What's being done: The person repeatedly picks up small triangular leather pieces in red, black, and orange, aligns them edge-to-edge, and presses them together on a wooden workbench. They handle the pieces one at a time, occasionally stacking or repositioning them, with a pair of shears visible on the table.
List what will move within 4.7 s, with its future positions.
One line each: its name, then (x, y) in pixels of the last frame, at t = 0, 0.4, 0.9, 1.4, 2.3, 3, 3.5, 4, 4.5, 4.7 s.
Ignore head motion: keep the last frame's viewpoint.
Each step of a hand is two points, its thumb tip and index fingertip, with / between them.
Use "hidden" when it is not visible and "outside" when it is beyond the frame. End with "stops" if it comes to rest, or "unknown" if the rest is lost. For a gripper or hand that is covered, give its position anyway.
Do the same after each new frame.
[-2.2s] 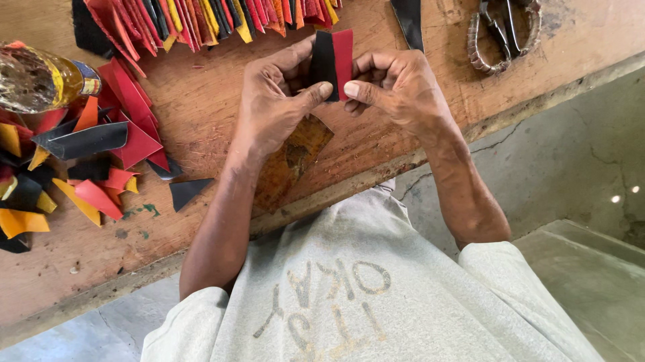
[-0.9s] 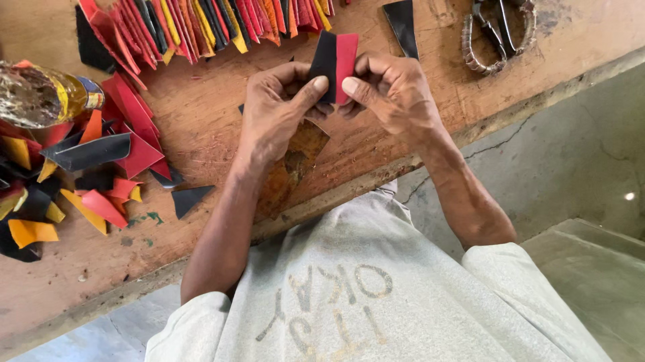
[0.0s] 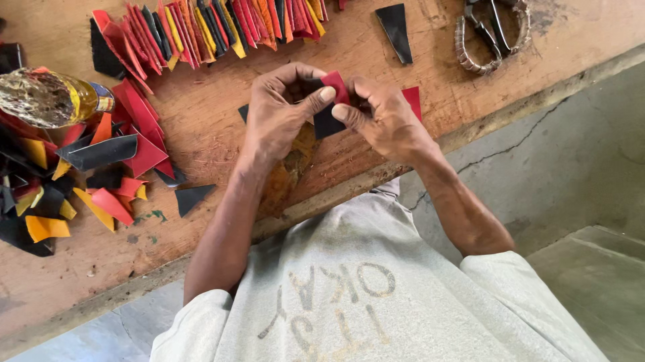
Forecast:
black and red leather pair: (331, 105) (345, 96) (359, 91) (360, 94) (360, 87) (338, 123) (301, 168) (302, 166) (301, 158) (301, 158)
red leather triangle: (412, 101) (413, 101) (414, 102) (375, 67) (385, 105) (388, 110) stops
stained yellow-brown rectangular plate: (290, 166) (290, 166) hidden hidden hidden (297, 155) (307, 160) (311, 159) (310, 155) (311, 152)
left hand: (331, 93)/(326, 82) (333, 91)/(327, 71) (347, 102)/(350, 85) (337, 115)/(345, 106) (345, 108)/(337, 92) (299, 185)/(280, 140) (296, 198)/(270, 148) (294, 202)/(274, 148) (302, 200)/(271, 145) (304, 196)/(273, 146)
right hand: (339, 110)/(341, 108) (353, 111)/(352, 109) (396, 100)/(411, 87) (359, 66)/(366, 66) (366, 87)/(383, 69) (350, 129)/(349, 113) (317, 166)/(321, 139) (319, 191)/(302, 136) (328, 189)/(320, 112) (330, 186)/(321, 116)

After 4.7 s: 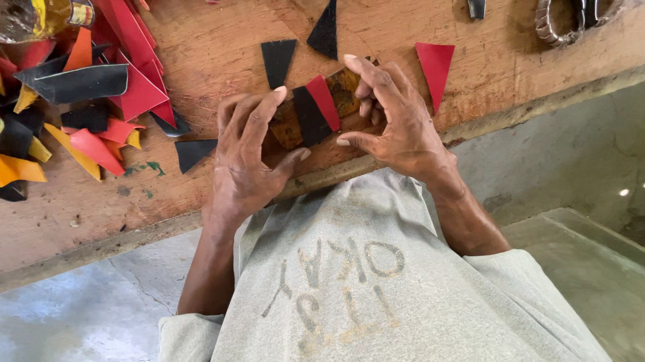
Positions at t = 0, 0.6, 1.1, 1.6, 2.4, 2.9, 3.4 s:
black and red leather pair: (316, 110) (316, 110) (316, 110) (319, 108) (354, 126) outside hidden
left hand: (306, 157)/(281, 87) (312, 159)/(280, 87) (304, 163)/(277, 86) (291, 147)/(275, 85) (346, 106)/(345, 60) outside (311, 2)/outside
right hand: (338, 150)/(348, 57) (340, 136)/(350, 71) (378, 98)/(388, 52) (328, 150)/(315, 65) (360, 124)/(354, 104) outside outside

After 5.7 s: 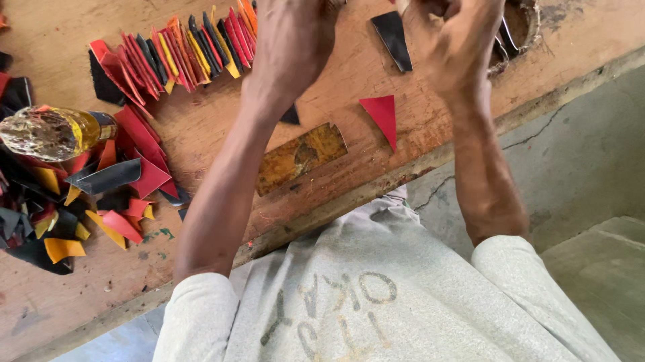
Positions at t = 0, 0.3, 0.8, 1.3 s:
red scalloped leather piece: hidden (318, 81) (260, 94) (230, 77)
yellow scalloped leather piece: hidden (315, 124) (342, 99) (320, 71)
left hand: (332, 7)/(332, 8) (311, 96)/(319, 76) (246, 99)/(226, 72) (228, 94)/(213, 81)
right hand: outside (329, 129)/(333, 123) (344, 98)/(341, 89) (330, 68)/(335, 46)

